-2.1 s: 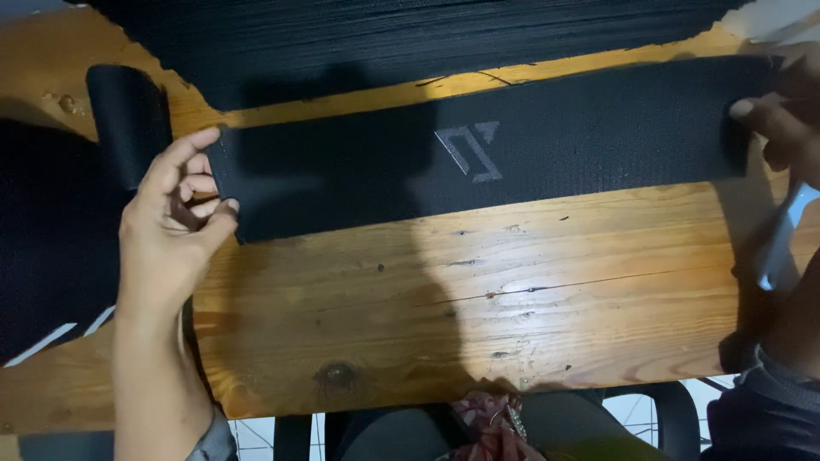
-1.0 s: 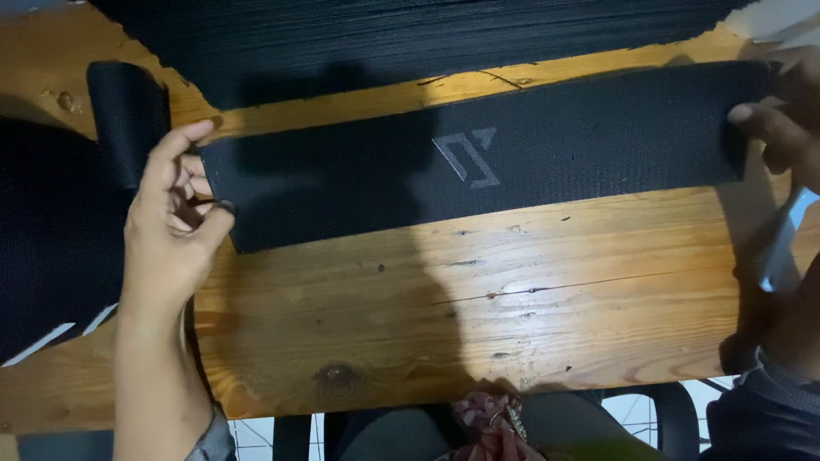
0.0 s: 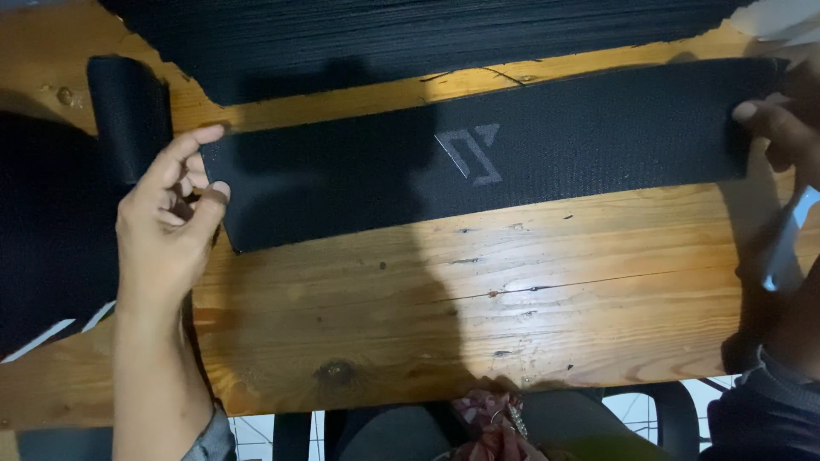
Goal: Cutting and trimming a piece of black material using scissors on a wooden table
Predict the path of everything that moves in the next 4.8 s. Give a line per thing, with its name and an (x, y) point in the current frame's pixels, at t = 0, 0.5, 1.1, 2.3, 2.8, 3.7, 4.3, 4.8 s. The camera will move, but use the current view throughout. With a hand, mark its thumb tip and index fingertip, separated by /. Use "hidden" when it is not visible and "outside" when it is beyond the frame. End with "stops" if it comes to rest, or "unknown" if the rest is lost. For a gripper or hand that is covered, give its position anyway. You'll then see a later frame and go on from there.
black fabric strip with logo: (475, 155) (474, 165) (472, 171) (470, 168) (463, 179) (463, 178) (468, 173) (467, 180)
left hand: (221, 186)/(219, 132) (220, 189)/(223, 132) (222, 196)/(225, 143) (215, 191)/(222, 143) (209, 201)/(205, 138) (216, 202)/(213, 151) (217, 198)/(196, 155) (214, 210)/(208, 163)
right hand: (804, 153)/(803, 148) (755, 155)/(733, 125) (722, 125)/(733, 96) (732, 122)/(757, 102) (711, 143)/(754, 132) (699, 134)/(724, 115) (705, 127)/(753, 132) (711, 141)/(731, 111)

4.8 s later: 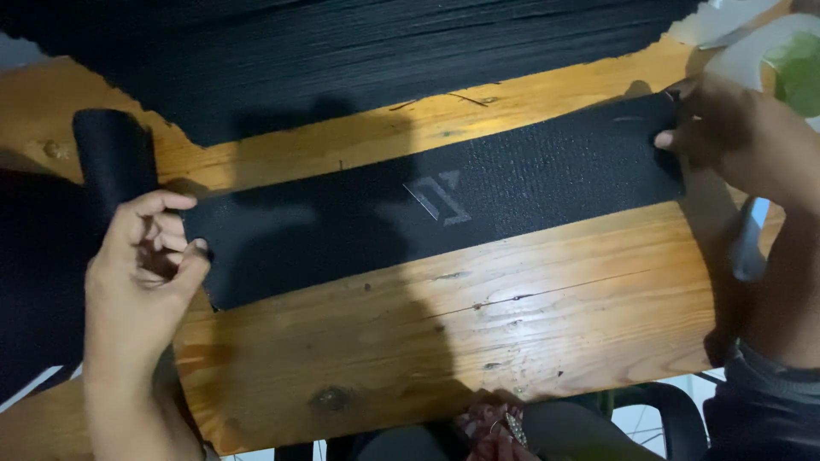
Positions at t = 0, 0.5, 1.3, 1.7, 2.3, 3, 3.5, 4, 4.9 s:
black fabric strip with logo: (439, 200) (444, 199) (443, 234) (427, 265) (422, 294) (388, 299) stops
left hand: (196, 249)/(187, 204) (203, 248)/(197, 200) (239, 304)/(261, 228) (441, 234)/(441, 158) (556, 190)/(518, 193) (506, 140)/(481, 165) (488, 159)/(446, 188) (496, 156)/(449, 182) (493, 159)/(453, 184)
right hand: (666, 145)/(681, 116) (666, 135)/(676, 105) (649, 158)/(654, 141) (626, 171)/(645, 157) (575, 180)/(588, 165) (526, 189)/(539, 185) (537, 175)/(548, 183) (539, 180)/(555, 181) (552, 169)/(564, 171)

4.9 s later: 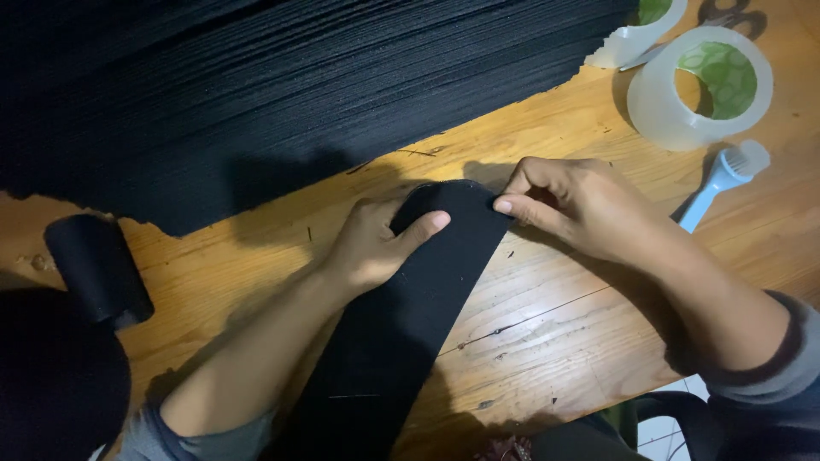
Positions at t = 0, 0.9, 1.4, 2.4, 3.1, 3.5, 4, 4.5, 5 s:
black-handled scissors: (711, 22) (711, 22) (717, 20) (649, 74) (587, 118) (548, 149) (550, 162) (543, 152) (547, 149)
wide clear tape roll with green core: (700, 88) (700, 88) (784, 91) (767, 97) stops
light blue brush: (717, 182) (717, 182) (684, 163) (761, 186) stops
left hand: (447, 208)/(416, 234) (440, 213)/(417, 232) (443, 214)/(431, 225) (441, 214)/(422, 232) (439, 216)/(403, 235) (437, 218)/(407, 235) (438, 213)/(403, 233) (435, 212)/(420, 228) (434, 210)/(428, 218)
right hand: (502, 208)/(515, 208) (671, 100)/(653, 61) (670, 90)/(662, 47) (670, 128)/(651, 96) (583, 116)/(585, 114) (620, 127)/(600, 110) (604, 156)/(576, 106) (566, 166)/(560, 125) (584, 181)/(555, 179)

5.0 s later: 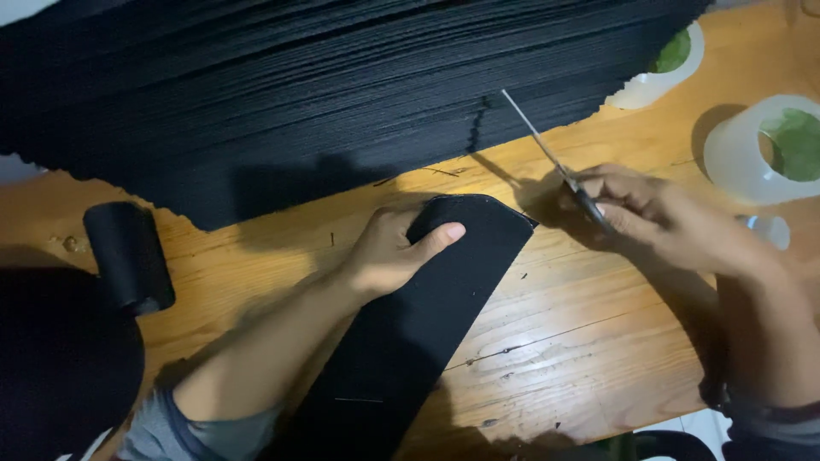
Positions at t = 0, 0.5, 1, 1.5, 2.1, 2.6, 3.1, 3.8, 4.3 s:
black-handled scissors: (566, 179) (565, 215) (554, 220) (543, 227) (542, 223) (601, 185) (595, 178) stops
left hand: (456, 227)/(448, 235) (444, 220)/(435, 233) (443, 218)/(413, 241) (443, 216)/(444, 202) (443, 214)/(441, 196) (451, 218)/(448, 220) (455, 225)/(458, 219) (466, 226)/(448, 239) (472, 219)/(461, 228)
right hand: (600, 213)/(572, 209) (573, 276)/(573, 237) (563, 283)/(584, 244) (563, 293)/(576, 248) (556, 290)/(580, 248) (639, 214)/(661, 188) (546, 253)/(533, 221) (531, 244)/(535, 246) (531, 247)/(535, 247)

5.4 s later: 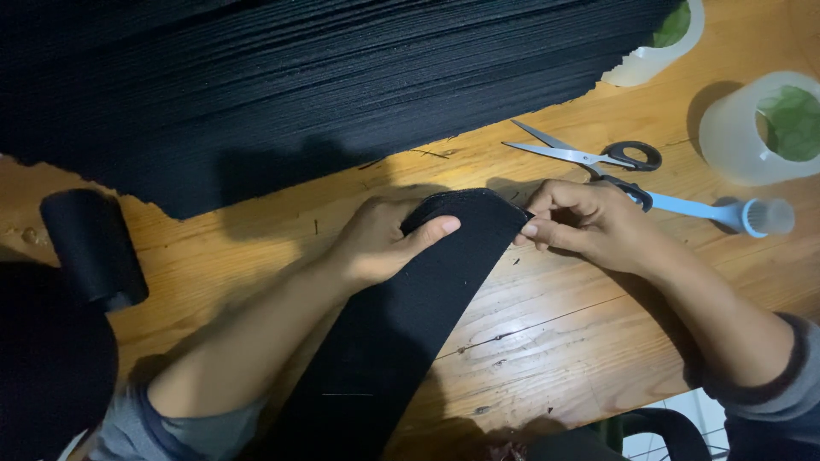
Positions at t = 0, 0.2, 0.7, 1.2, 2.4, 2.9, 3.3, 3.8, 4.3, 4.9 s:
left hand: (455, 218)/(445, 217) (459, 214)/(450, 214) (464, 206)/(449, 214) (466, 210)/(456, 207) (462, 212)/(449, 223) (455, 219)/(445, 233) (453, 232)/(428, 254) (458, 230)/(443, 248) (464, 229)/(452, 224) (451, 212)/(439, 225)
right hand: (526, 234)/(531, 232) (523, 233)/(527, 231) (524, 234)/(526, 230) (526, 221)/(521, 223) (526, 216)/(526, 222) (519, 217)/(506, 212) (507, 225)/(502, 231) (505, 227)/(502, 232) (505, 228)/(504, 228) (535, 205)/(523, 199)

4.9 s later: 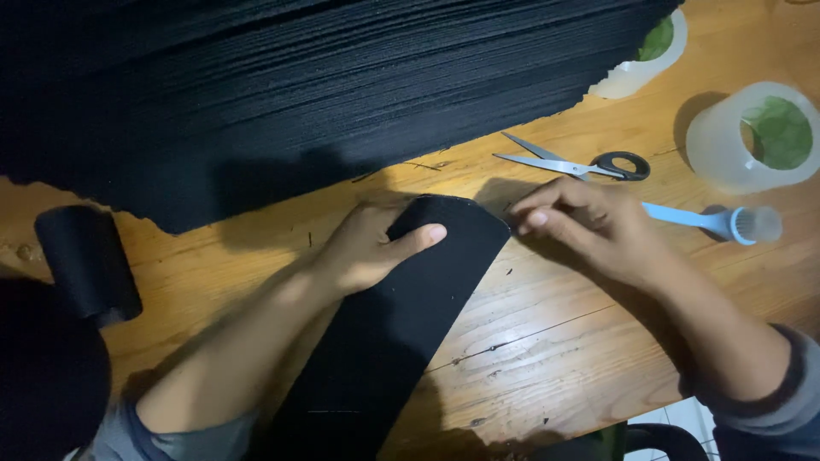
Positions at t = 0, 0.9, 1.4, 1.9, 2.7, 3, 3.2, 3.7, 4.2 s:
black fabric strip with logo: (356, 368) (354, 357) (353, 358) (354, 358) stops
black-handled scissors: (578, 169) (577, 173) (578, 167) (580, 171) (540, 198) (534, 214) (533, 214) (527, 214) (524, 213)
left hand: (443, 225)/(433, 237) (427, 216)/(415, 231) (426, 215)/(417, 230) (427, 214)/(402, 235) (420, 208)/(381, 229) (412, 201)/(419, 180) (415, 202)/(419, 171) (416, 205)/(413, 202) (417, 206)/(420, 188)
right hand: (527, 217)/(515, 211) (615, 191)/(609, 176) (641, 192)/(620, 150) (607, 195)/(619, 175) (550, 254)/(557, 212) (544, 271)/(553, 217) stops

